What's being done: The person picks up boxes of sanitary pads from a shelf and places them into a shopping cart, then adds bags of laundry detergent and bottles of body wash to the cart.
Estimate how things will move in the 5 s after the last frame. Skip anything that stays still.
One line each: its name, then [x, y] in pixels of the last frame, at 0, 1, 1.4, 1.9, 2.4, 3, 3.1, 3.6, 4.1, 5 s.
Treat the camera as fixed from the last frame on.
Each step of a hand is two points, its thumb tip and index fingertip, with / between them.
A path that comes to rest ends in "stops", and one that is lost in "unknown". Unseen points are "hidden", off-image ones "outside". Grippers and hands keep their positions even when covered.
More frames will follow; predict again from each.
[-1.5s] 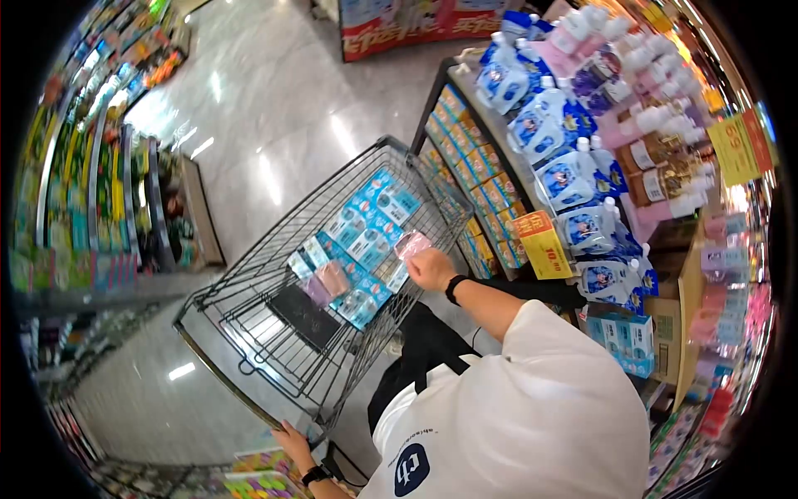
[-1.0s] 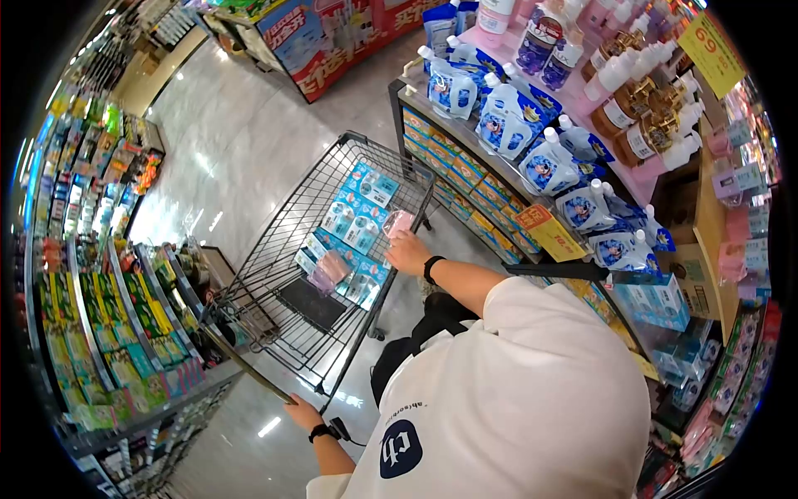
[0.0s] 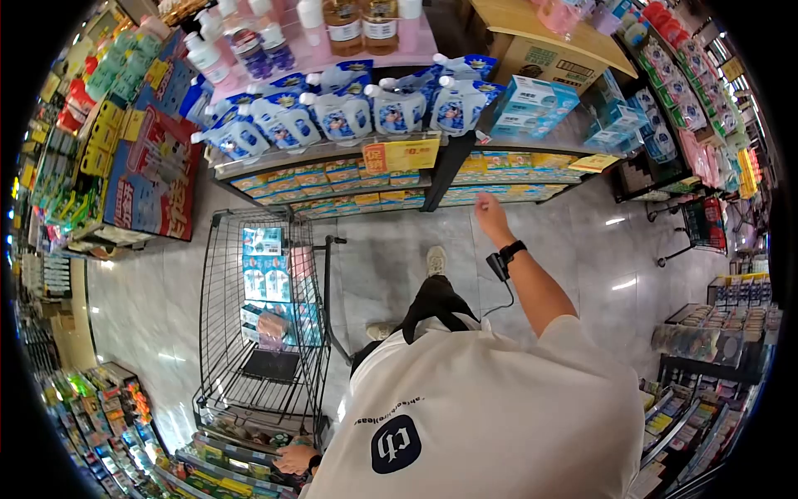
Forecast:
blue and white detergent pouch: [399, 110] [400, 115] [404, 106] [389, 99] [275, 211] [254, 315] [258, 315] [269, 304] [262, 290] [259, 289]
left hand: [274, 445]/[273, 456] [390, 97]/[388, 88] [392, 77]/[385, 74] [374, 88]/[348, 72] [295, 235]/[282, 226] [259, 327]/[254, 330] [262, 324]/[259, 327] [267, 307]/[270, 311] [273, 299]/[268, 306] [268, 358]/[268, 356]
right hand: [474, 200]/[475, 192] [423, 105]/[426, 98] [424, 100]/[429, 90] [413, 87]/[411, 90] [282, 204]/[281, 200] [249, 317]/[250, 311] [253, 316]/[253, 310] [262, 302]/[267, 299] [266, 287]/[265, 280] [264, 252]/[264, 252]

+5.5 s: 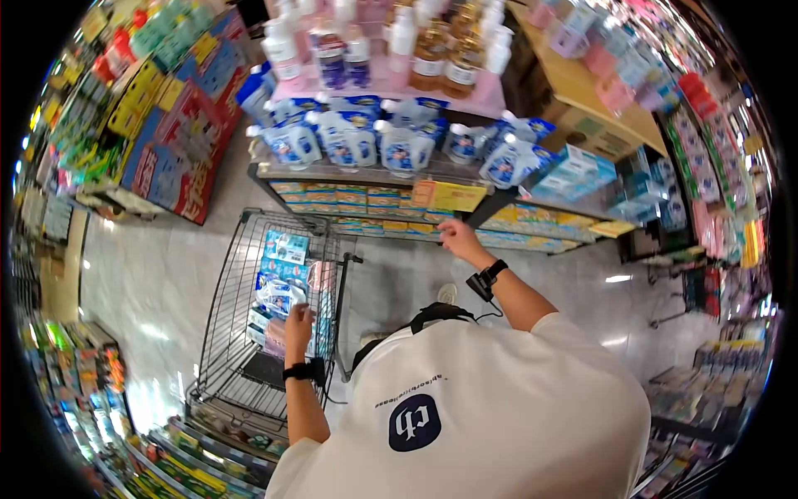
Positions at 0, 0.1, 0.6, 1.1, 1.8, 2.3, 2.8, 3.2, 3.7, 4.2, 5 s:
blue and white detergent pouch: [512, 162] [512, 162] [515, 163] [513, 163] [495, 156] [299, 263] [277, 307] [271, 296] [263, 291] stops
left hand: [309, 306]/[308, 302] [327, 281]/[325, 277] [490, 174]/[484, 160] [497, 154]/[487, 160] [497, 175]/[474, 150] [305, 276]/[282, 272] [268, 310]/[265, 309] [275, 306]/[268, 310] [275, 328]/[274, 326] [288, 290]/[292, 287] [328, 142]/[317, 131]
right hand: [441, 231]/[441, 226] [473, 219]/[474, 211] [529, 175]/[536, 162] [532, 167]/[531, 168] [523, 155]/[517, 154] [318, 269]/[313, 255] [277, 303]/[276, 297] [277, 293]/[276, 283] [273, 273]/[275, 268] [387, 228]/[387, 224] [368, 153]/[376, 137]

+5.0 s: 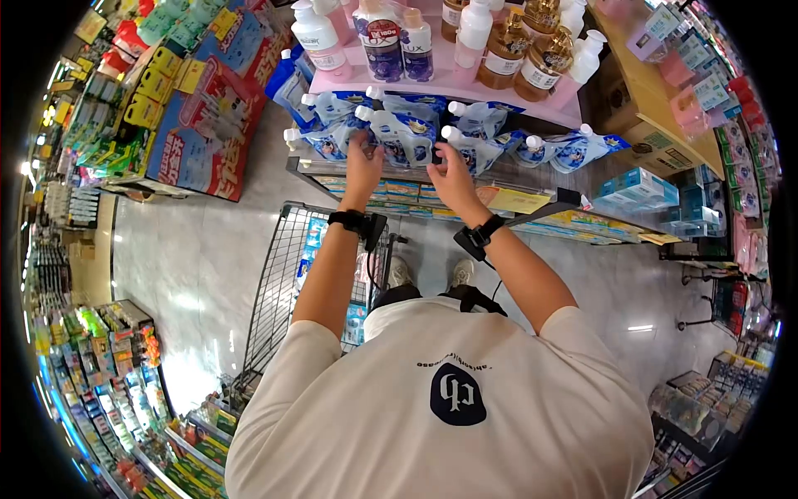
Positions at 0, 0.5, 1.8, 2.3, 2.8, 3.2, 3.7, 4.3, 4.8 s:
blue and white detergent pouch: [401, 140] [395, 149] [314, 254] [312, 303] [312, 284] [305, 286] stops
left hand: [382, 144]/[367, 129] [380, 147]/[372, 143] [324, 273]/[301, 268] [300, 309]/[303, 312] [314, 291]/[303, 297] [307, 299]/[292, 304] [320, 282]/[315, 280] [399, 160]/[391, 143] [399, 114]/[383, 100]
right hand: [429, 161]/[437, 140] [427, 154]/[428, 154] [323, 263]/[320, 247] [296, 307]/[301, 302] [314, 286]/[311, 270] [311, 284]/[306, 265] [387, 215]/[383, 207] [426, 180]/[435, 134] [412, 133]/[443, 112]

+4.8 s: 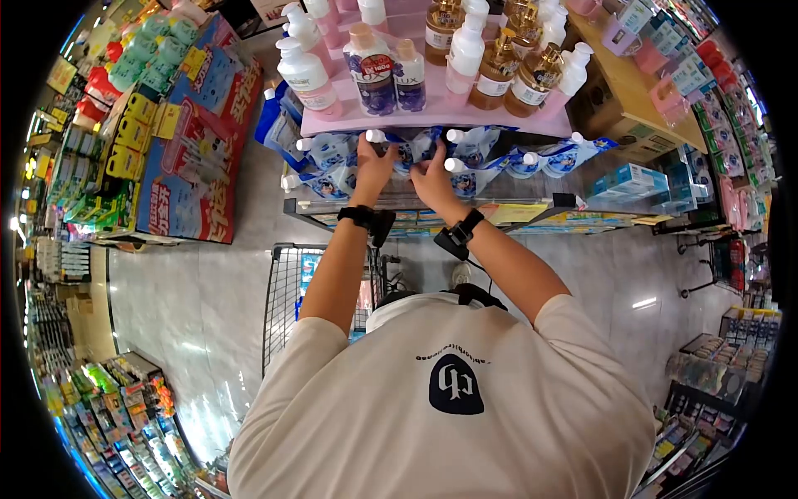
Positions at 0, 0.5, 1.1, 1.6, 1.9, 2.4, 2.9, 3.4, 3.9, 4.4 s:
blue and white detergent pouch: [407, 150] [411, 178] [351, 249] [325, 336] [310, 341] [312, 326] [307, 329] [310, 327] [306, 318] [318, 284]
left hand: [396, 147]/[378, 134] [387, 183]/[388, 172] [318, 269]/[319, 264] [326, 339]/[321, 340] [307, 345]/[306, 348] [327, 331]/[316, 342] [320, 329]/[300, 333] [313, 328]/[316, 340] [317, 313]/[319, 328] [326, 284]/[314, 296]
right hand: [411, 165]/[438, 138] [424, 179]/[426, 163] [382, 259]/[367, 240] [321, 326]/[326, 324] [308, 334]/[313, 328] [324, 321]/[322, 309] [315, 324]/[316, 310] [316, 325]/[315, 306] [314, 312]/[315, 303] [329, 280]/[328, 264]

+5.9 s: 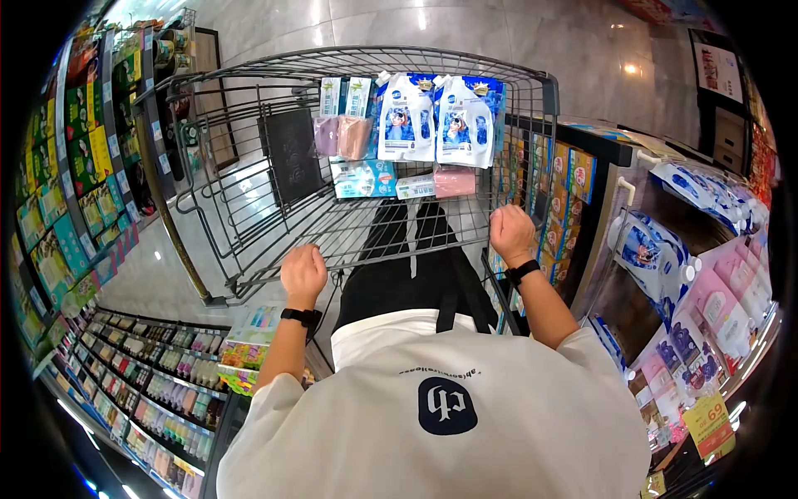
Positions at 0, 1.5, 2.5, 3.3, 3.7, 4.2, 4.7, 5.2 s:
wire shopping cart: [349, 162] outside [410, 19] [366, 21] stops
amber and pink-white body wash twin pack: hidden [655, 400] [655, 400] [655, 400] [655, 401] [652, 399] [660, 450] [649, 421]
left hand: [315, 246]/[317, 248] [341, 47]/[326, 51] [395, 100]/[393, 82] [493, 142]/[496, 129] [645, 418]/[668, 420] [641, 414]/[671, 408] [650, 465]/[674, 455] [643, 452]/[679, 425]
right hand: [498, 208]/[500, 216] [496, 253]/[491, 254] [540, 365]/[543, 360] [600, 420]/[607, 418] [645, 421]/[652, 434] [640, 420]/[651, 431] [639, 471]/[650, 478] [635, 455]/[672, 432]

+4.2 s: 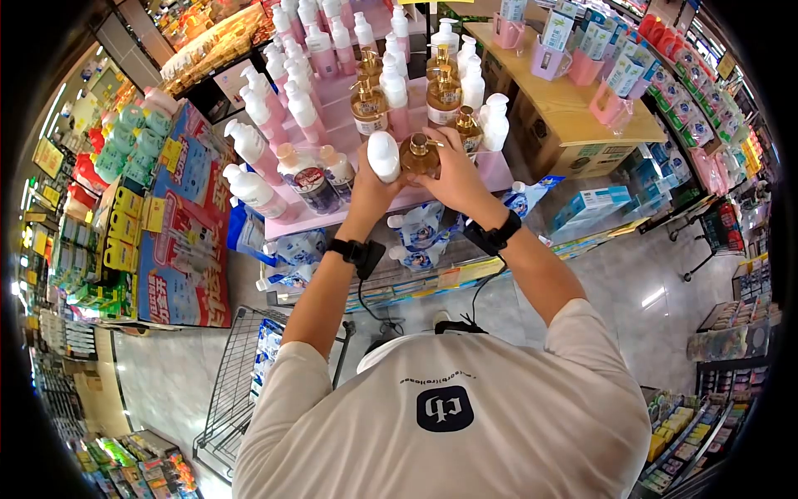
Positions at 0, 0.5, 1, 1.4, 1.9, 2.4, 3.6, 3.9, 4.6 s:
amber and pink-white body wash twin pack: [404, 158] [387, 137] [299, 306] [245, 420] [257, 431] [284, 430] [281, 424] stops
left hand: [415, 173]/[380, 136] [394, 154]/[350, 124] [293, 322]/[255, 307] [249, 433]/[227, 423] [264, 435]/[255, 432] [290, 427]/[287, 430] [278, 440]/[281, 440] [270, 415]/[273, 415] [374, 286]/[373, 280]
right hand: [420, 171]/[429, 127] [409, 169]/[427, 99] [304, 324]/[282, 270] [254, 435]/[223, 407] [263, 438]/[246, 426] [280, 425]/[267, 427] [286, 376]/[281, 368] [362, 355]/[357, 343] [503, 239]/[500, 226]

